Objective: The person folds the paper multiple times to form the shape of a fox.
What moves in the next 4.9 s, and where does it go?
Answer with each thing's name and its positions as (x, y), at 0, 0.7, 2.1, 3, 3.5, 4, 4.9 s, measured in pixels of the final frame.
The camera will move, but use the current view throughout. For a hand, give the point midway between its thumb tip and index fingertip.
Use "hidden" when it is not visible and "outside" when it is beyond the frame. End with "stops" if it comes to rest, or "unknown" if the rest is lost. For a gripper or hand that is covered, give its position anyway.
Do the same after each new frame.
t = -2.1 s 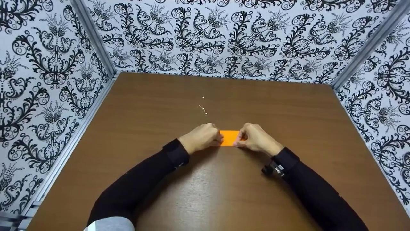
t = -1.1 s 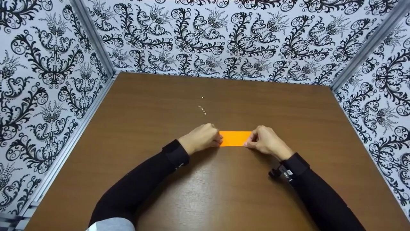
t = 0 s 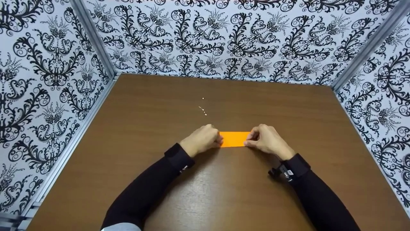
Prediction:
orange origami paper: (231, 139) (230, 139) (231, 129) (230, 126) (228, 128) (230, 116) (235, 117)
left hand: (222, 146) (221, 146) (228, 124) (225, 128) (226, 131) (229, 122) (235, 121)
right hand: (248, 144) (248, 136) (253, 124) (246, 120) (242, 116) (250, 102) (247, 108)

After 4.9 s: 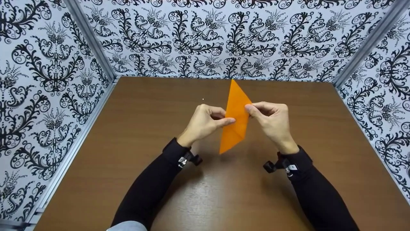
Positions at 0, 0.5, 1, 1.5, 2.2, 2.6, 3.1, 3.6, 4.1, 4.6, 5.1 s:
orange origami paper: (236, 118) (234, 116) (230, 112) (226, 108) (222, 104) (223, 103) (223, 110) (227, 125) (229, 135) stops
left hand: (235, 121) (233, 119) (229, 114) (226, 108) (222, 105) (222, 106) (223, 111) (226, 125) (228, 135) (228, 132) (229, 131)
right hand: (247, 108) (243, 112) (238, 117) (231, 125) (228, 128) (229, 127) (239, 114) (250, 103) (247, 121) (251, 126) (254, 131)

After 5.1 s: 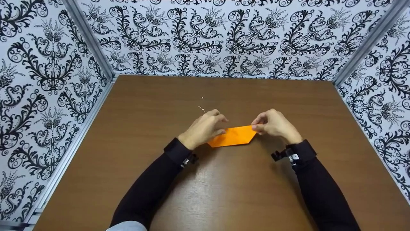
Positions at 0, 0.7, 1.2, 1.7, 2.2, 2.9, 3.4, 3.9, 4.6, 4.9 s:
left hand: (229, 130) (226, 145) (227, 145) (227, 145) (227, 146) (227, 146) (227, 146) (226, 147) (226, 144) (229, 143)
right hand: (254, 130) (254, 133) (256, 133) (255, 134) (249, 138) (238, 149) (234, 154) stops

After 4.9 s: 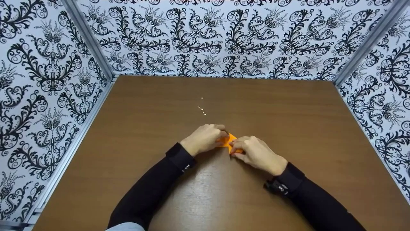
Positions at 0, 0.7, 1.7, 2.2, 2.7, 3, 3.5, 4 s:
right hand: (233, 156) (232, 158) (236, 135) (232, 134) (233, 135) (233, 136) (236, 139) (242, 144)

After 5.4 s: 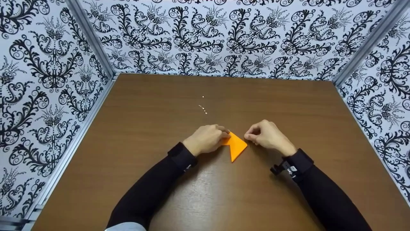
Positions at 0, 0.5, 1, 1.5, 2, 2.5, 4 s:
left hand: (230, 142) (230, 142) (228, 142) (220, 138) (208, 135) (209, 137) (222, 138)
right hand: (246, 139) (236, 139) stops

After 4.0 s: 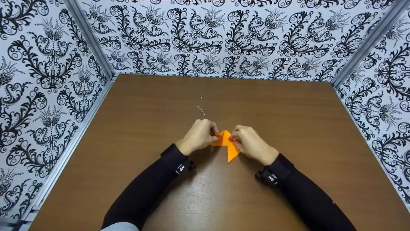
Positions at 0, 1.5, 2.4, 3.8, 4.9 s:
left hand: (220, 139) (226, 155) (226, 155) (223, 147) (223, 140)

